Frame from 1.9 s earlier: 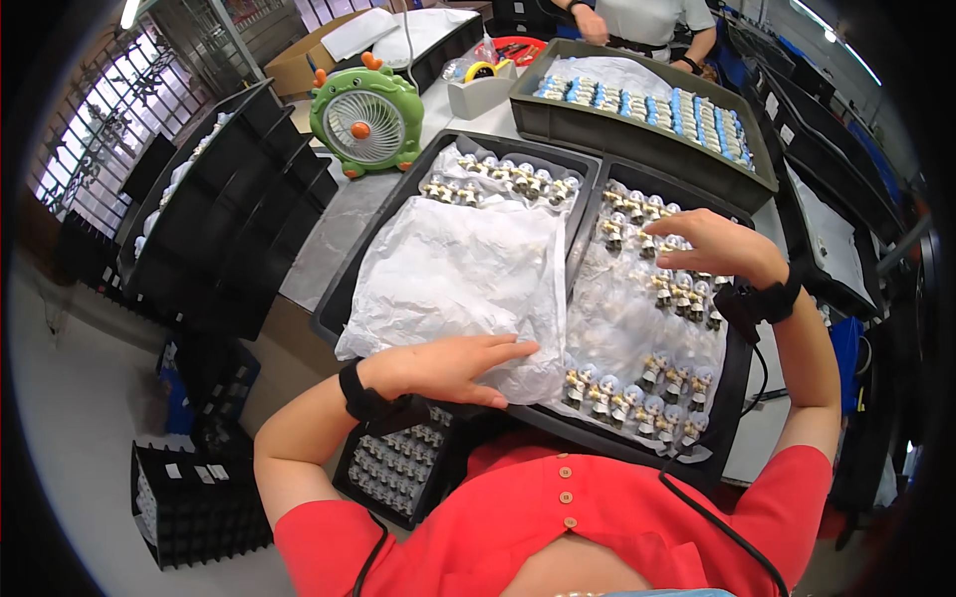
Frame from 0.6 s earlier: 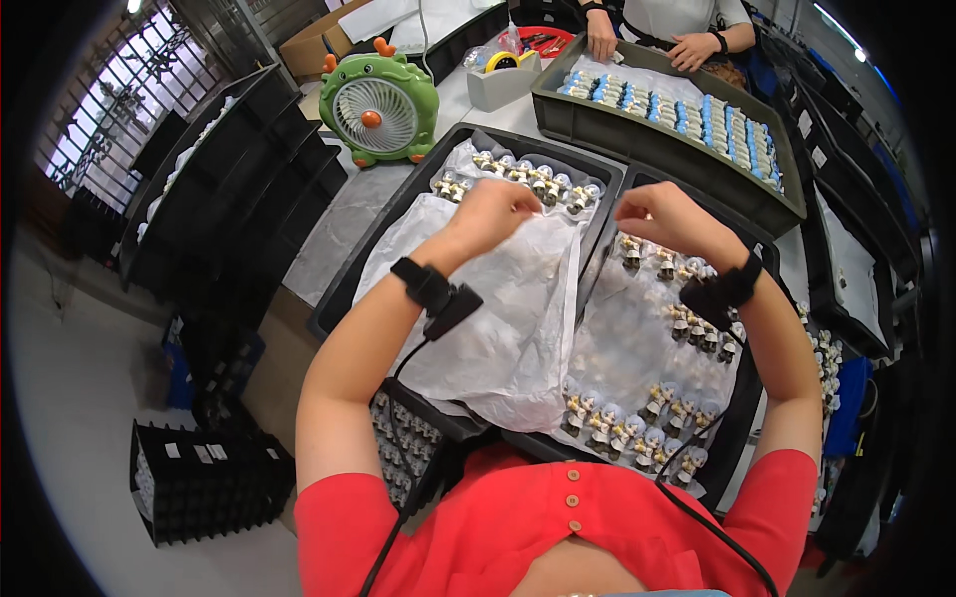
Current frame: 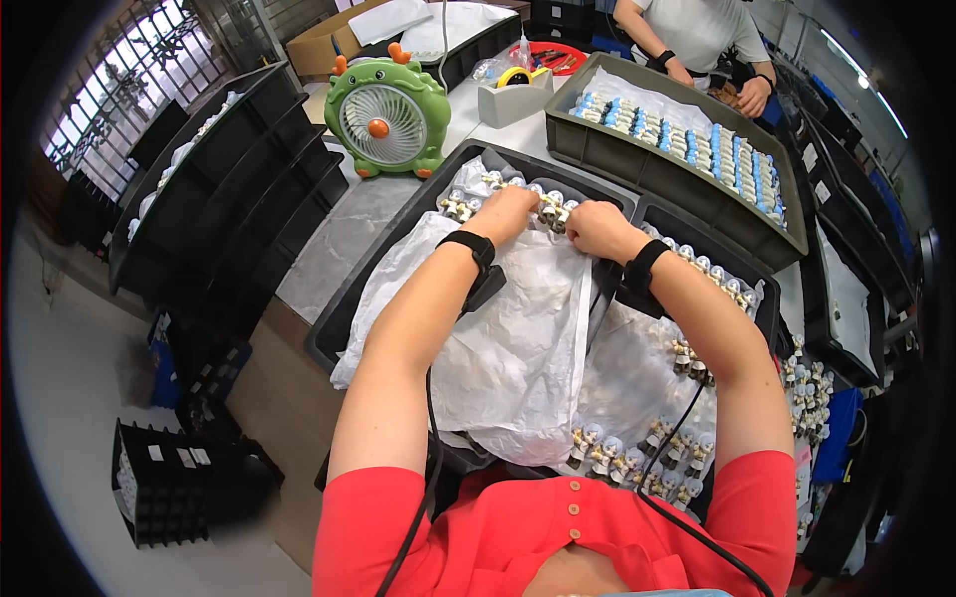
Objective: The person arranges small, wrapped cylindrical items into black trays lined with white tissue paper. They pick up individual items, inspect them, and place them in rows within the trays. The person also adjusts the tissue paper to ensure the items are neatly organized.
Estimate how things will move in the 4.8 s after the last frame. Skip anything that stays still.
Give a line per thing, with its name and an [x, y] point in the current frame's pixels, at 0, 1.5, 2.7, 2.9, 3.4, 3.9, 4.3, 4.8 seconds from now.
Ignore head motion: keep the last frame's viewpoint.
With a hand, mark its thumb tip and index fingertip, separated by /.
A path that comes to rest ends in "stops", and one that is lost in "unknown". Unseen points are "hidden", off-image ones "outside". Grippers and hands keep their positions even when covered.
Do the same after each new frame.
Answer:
white tissue paper sheet: [478, 340] [478, 340] [464, 328] [470, 325] [459, 313] [465, 326] [453, 317] [465, 308]
left hand: [520, 216]/[529, 207] [562, 224]/[567, 221] [481, 437]/[486, 405] [425, 378]/[418, 353] [354, 321]/[357, 295] [389, 356]/[388, 328] [461, 420]/[474, 413] [643, 360]/[654, 317]
right hand: [581, 239]/[575, 237] [604, 234]/[601, 230] [628, 363]/[617, 333] [541, 415]/[527, 384] [513, 422]/[520, 407] [608, 394]/[591, 359] [676, 368]/[674, 325] [675, 361]/[666, 325]

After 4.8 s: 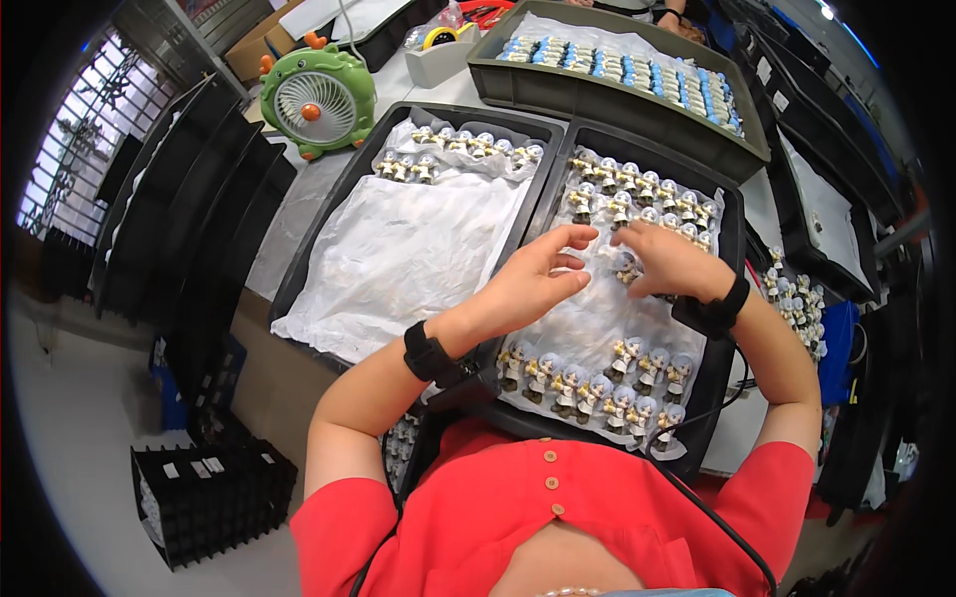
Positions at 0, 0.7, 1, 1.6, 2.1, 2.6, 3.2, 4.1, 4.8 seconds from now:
small white-haired figurine: [629, 269] [555, 230] [546, 232] [552, 225] [552, 227] [556, 247] [557, 247] [545, 230] [472, 167]
left hand: [587, 280]/[595, 235] [568, 258]/[554, 199] [556, 246]/[544, 200] [531, 218]/[540, 201] [534, 223]/[544, 199] [518, 209]/[571, 225] [548, 232]/[579, 228] [509, 209]/[547, 201] [487, 163]/[474, 150]
right hand: [637, 284]/[621, 247] [568, 255]/[557, 216] [555, 283]/[551, 212] [563, 271]/[559, 207] [560, 270]/[562, 208] [549, 295]/[550, 218] [548, 299]/[552, 212] [559, 270]/[577, 229] [592, 216]/[596, 204]

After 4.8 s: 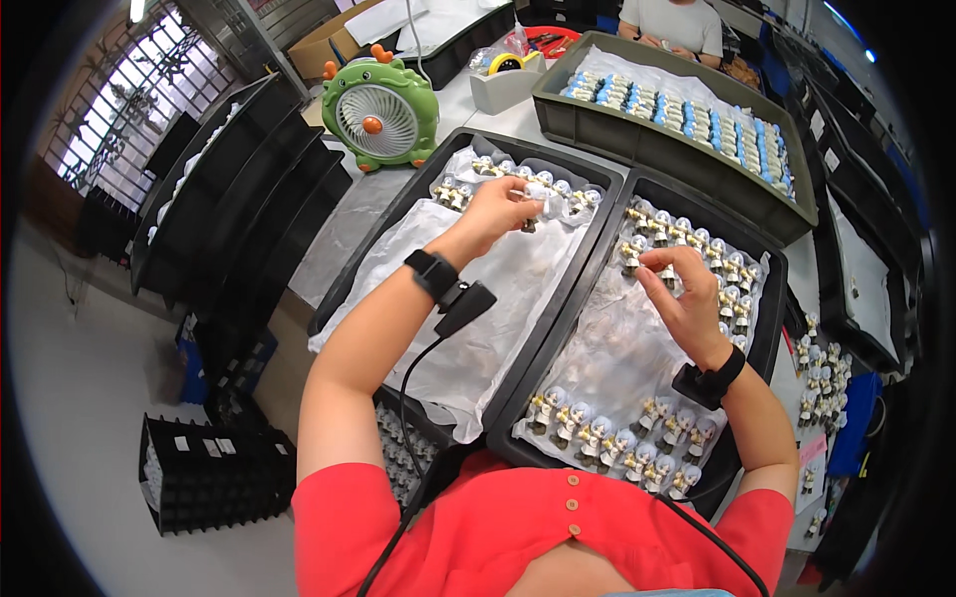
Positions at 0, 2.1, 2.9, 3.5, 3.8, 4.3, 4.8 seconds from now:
small white-haired figurine: [530, 206] [566, 236] stops
small white-haired figurine: hidden [617, 292] [609, 296] [609, 304] [607, 299] [605, 291] [544, 208]
left hand: [545, 204]/[533, 189] [615, 310]/[607, 263] [593, 288]/[604, 266] [604, 302]/[621, 279] [596, 287]/[623, 274] [592, 276]/[620, 260] [550, 215]/[546, 196]
right hand: [642, 274]/[648, 263] [624, 316]/[623, 247] [611, 326]/[620, 254] [597, 341]/[609, 269] [596, 347]/[613, 265] [604, 334]/[612, 263] [649, 272]/[647, 263]

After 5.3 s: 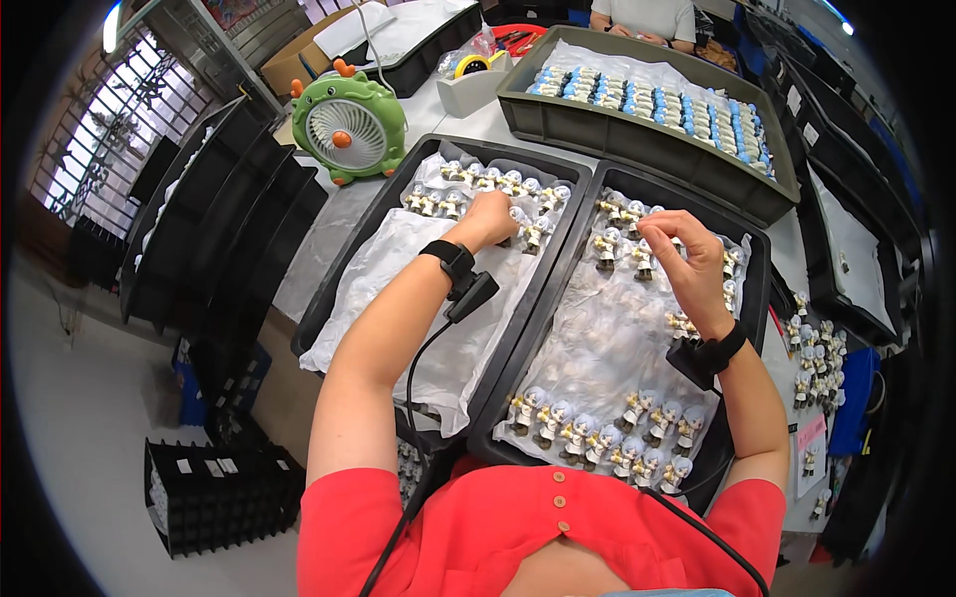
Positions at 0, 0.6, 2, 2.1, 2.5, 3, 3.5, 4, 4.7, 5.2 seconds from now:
small white-haired figurine: [642, 258] [645, 254] [577, 277] [577, 277] [574, 276] [572, 286] [571, 279] [489, 197] [496, 209] [496, 211]
left hand: [510, 226]/[506, 217] [521, 230]/[509, 219] [570, 284]/[576, 241] [566, 281]/[572, 241] [557, 274]/[569, 242] [561, 279]/[592, 265] [556, 266]/[584, 253] [505, 202]/[486, 183] [496, 218]/[490, 199] [494, 217]/[485, 200]
right hand: [648, 232]/[645, 228] [639, 259]/[640, 231] [578, 323]/[600, 224] [578, 325]/[598, 225] [580, 319]/[586, 242] [576, 325]/[578, 253] [580, 322]/[581, 249] [605, 269]/[601, 245] [627, 246]/[622, 233] [625, 249]/[620, 236]

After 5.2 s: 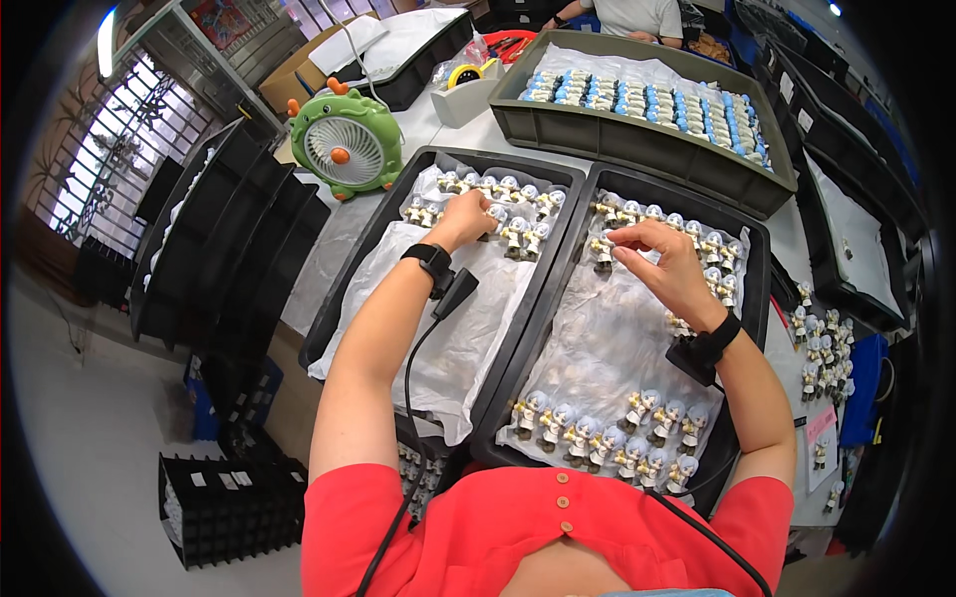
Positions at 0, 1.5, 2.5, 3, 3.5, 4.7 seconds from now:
small white-haired figurine: [602, 252] [602, 252] [601, 240] [558, 280] stops
left hand: [493, 225]/[483, 209] [512, 231]/[496, 203] [536, 238]/[540, 219] [556, 281]/[566, 241] [544, 281]/[564, 251] [534, 274]/[557, 252]
right hand: [620, 250]/[615, 237] [616, 280]/[610, 249] [608, 273]/[598, 205] [566, 316]/[571, 225] [567, 325]/[579, 224] [562, 329]/[576, 229]

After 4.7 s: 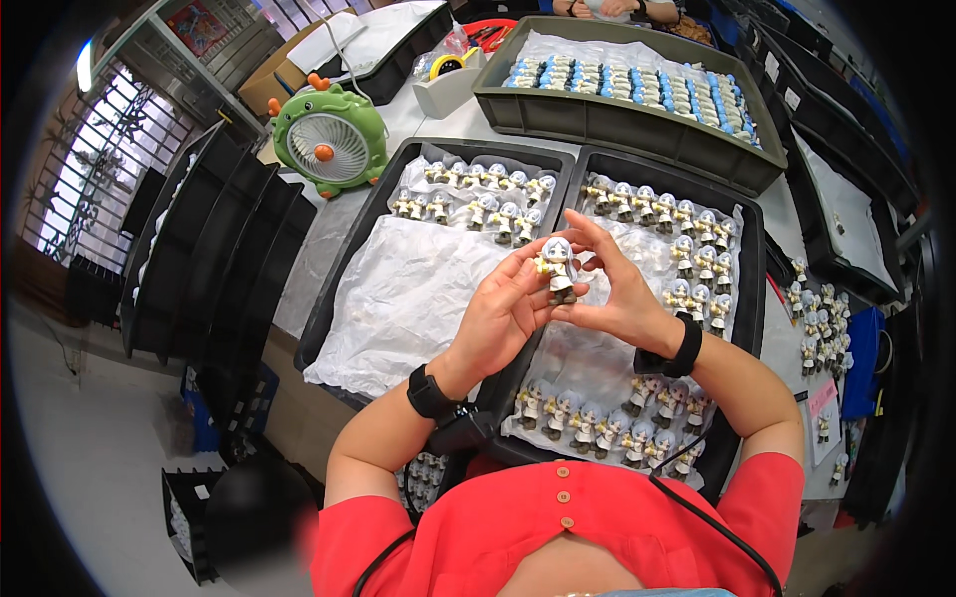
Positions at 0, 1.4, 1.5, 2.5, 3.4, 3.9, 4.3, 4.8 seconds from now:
small white-haired figurine: [557, 269] [568, 296] [568, 295] [550, 269] [452, 205] [453, 205] [445, 215] [445, 215]
small white-haired figurine: [678, 296] [678, 296] [678, 296] [678, 296] [678, 296] [678, 296] [673, 305] [597, 306]
left hand: [530, 260]/[552, 237] [572, 318]/[586, 264] [572, 317]/[586, 263] [521, 248]/[563, 242] [461, 212]/[445, 197] [456, 214]/[449, 191] [552, 281]/[564, 245] [591, 296]/[601, 258]
right hand: [561, 314]/[570, 212] [570, 304]/[563, 229] [570, 306]/[563, 229] [560, 313]/[550, 239] [629, 207]/[624, 178] [668, 215]/[663, 195] [674, 312]/[666, 278] [607, 317]/[600, 260]

